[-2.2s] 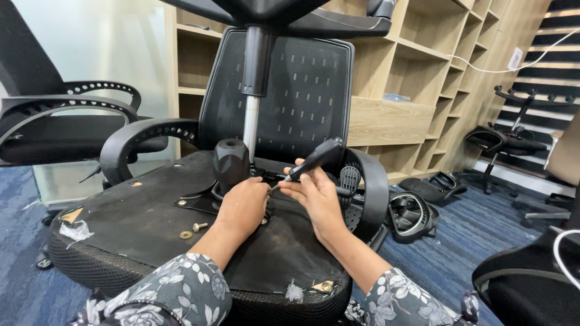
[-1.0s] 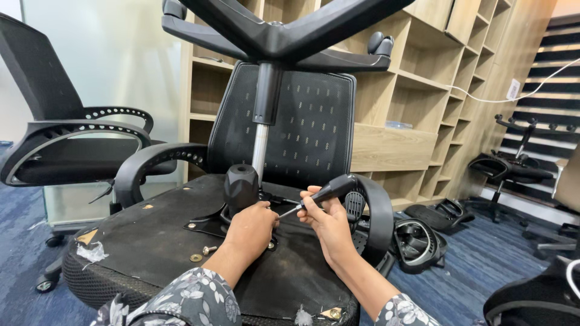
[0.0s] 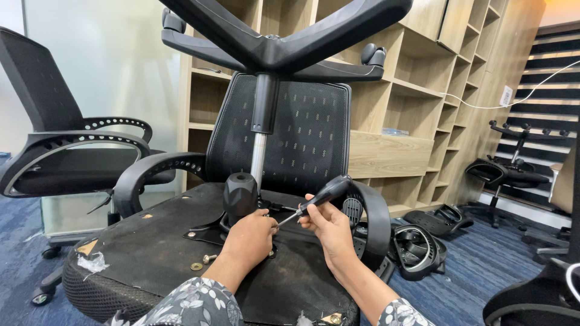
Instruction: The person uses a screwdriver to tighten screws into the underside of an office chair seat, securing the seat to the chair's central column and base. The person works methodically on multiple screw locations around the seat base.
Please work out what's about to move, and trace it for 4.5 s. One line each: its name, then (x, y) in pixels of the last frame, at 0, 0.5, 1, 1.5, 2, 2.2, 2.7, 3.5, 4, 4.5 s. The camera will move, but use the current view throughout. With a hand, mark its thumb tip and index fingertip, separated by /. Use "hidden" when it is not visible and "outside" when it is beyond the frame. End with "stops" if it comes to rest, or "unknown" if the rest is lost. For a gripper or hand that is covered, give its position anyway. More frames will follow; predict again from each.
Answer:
right hand: (311, 206)/(306, 198) (312, 205)/(307, 197) (313, 208)/(312, 195) (317, 206)/(310, 199) (320, 202)/(316, 199) (328, 200)/(325, 193) (340, 201)/(332, 201) (344, 196)/(341, 198) (345, 199)/(353, 186) (341, 199)/(347, 186)

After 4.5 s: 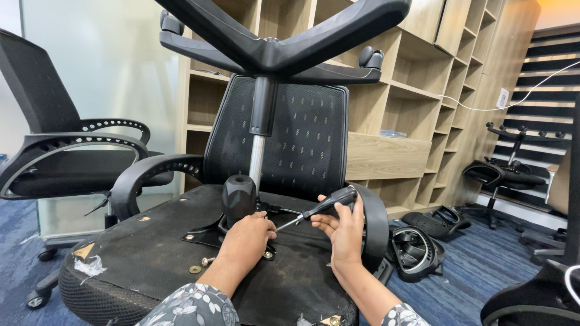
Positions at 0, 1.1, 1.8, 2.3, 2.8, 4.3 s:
right hand: (339, 201)/(345, 187) (327, 207)/(327, 193) (316, 209)/(319, 196) (311, 212)/(313, 198) (311, 212)/(312, 200) (309, 208)/(309, 219)

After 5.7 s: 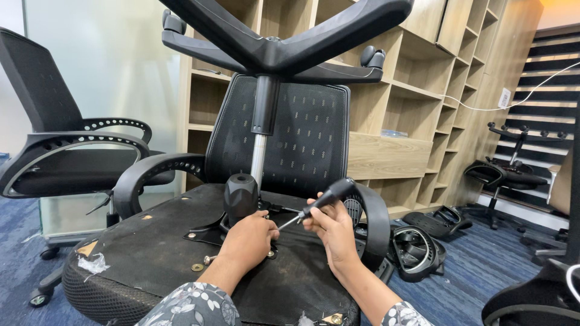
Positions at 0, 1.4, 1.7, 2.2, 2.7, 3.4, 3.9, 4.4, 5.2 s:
right hand: (315, 209)/(317, 198) (322, 212)/(315, 200) (321, 208)/(316, 200) (318, 209)/(319, 202) (314, 212)/(318, 202) (313, 208)/(314, 210) (312, 210)/(314, 202) (314, 211)/(312, 204) (309, 210)/(310, 214)

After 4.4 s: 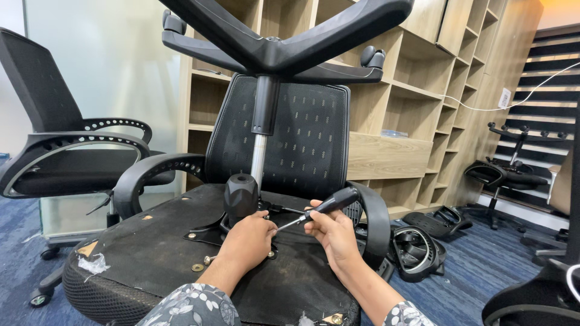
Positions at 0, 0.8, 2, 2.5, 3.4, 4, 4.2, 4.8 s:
right hand: (314, 212)/(312, 205) (309, 210)/(310, 214) (311, 213)/(310, 221) (306, 210)/(306, 211) (308, 213)/(309, 200) (312, 216)/(312, 201) (310, 211)/(307, 205) (306, 212)/(306, 211)

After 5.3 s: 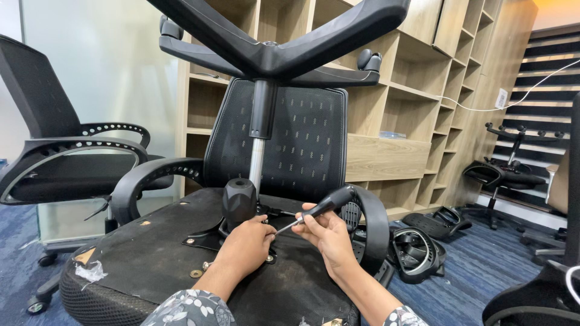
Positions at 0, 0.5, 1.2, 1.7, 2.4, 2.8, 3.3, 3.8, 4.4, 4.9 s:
right hand: (308, 214)/(303, 208) (306, 221)/(303, 207) (305, 211)/(304, 217) (311, 215)/(308, 206) (313, 213)/(312, 211) (312, 218)/(314, 202) (314, 216)/(321, 202) (312, 213)/(315, 211) (308, 213)/(315, 207) (311, 216)/(313, 201)

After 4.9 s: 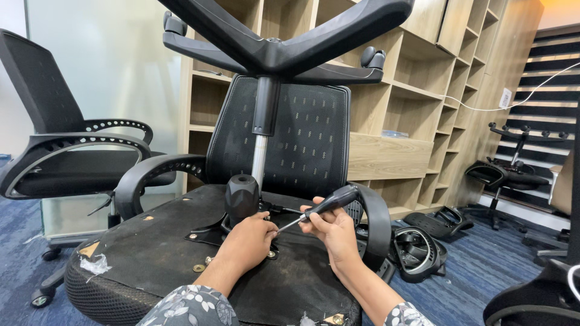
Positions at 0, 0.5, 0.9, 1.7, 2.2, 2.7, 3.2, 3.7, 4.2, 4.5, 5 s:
right hand: (312, 212)/(315, 198) (310, 217)/(315, 196) (308, 210)/(313, 206) (322, 219)/(322, 198) (320, 216)/(321, 201) (320, 214)/(324, 199) (314, 208)/(321, 206) (318, 215)/(325, 199) (318, 214)/(328, 195) (313, 209)/(324, 202) (318, 215)/(325, 197)

